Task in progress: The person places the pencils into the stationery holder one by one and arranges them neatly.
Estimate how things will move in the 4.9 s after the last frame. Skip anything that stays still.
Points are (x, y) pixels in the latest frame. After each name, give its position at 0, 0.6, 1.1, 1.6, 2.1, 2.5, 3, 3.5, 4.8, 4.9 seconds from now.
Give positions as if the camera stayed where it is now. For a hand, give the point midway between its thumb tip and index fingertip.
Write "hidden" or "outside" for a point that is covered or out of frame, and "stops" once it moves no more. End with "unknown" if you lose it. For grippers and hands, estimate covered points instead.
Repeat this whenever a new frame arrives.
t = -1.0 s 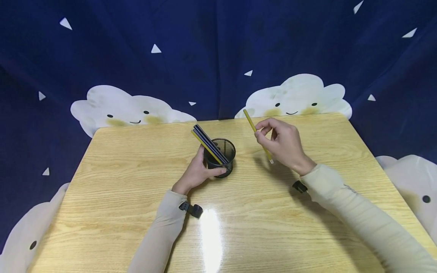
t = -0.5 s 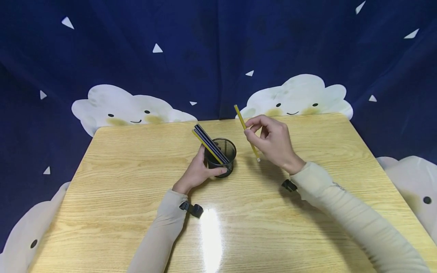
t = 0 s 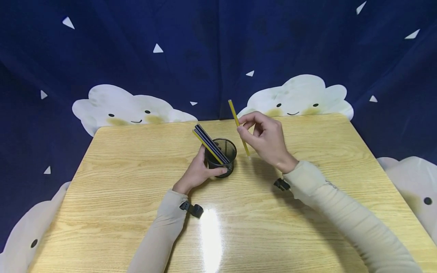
yellow pencil: (239, 128) (232, 126) (227, 126) (222, 127) (218, 133) (218, 136) (220, 137) (219, 139) stops
right hand: (241, 126) (234, 123) (229, 123) (224, 125) (220, 128) (220, 132) (221, 134) (221, 136) stops

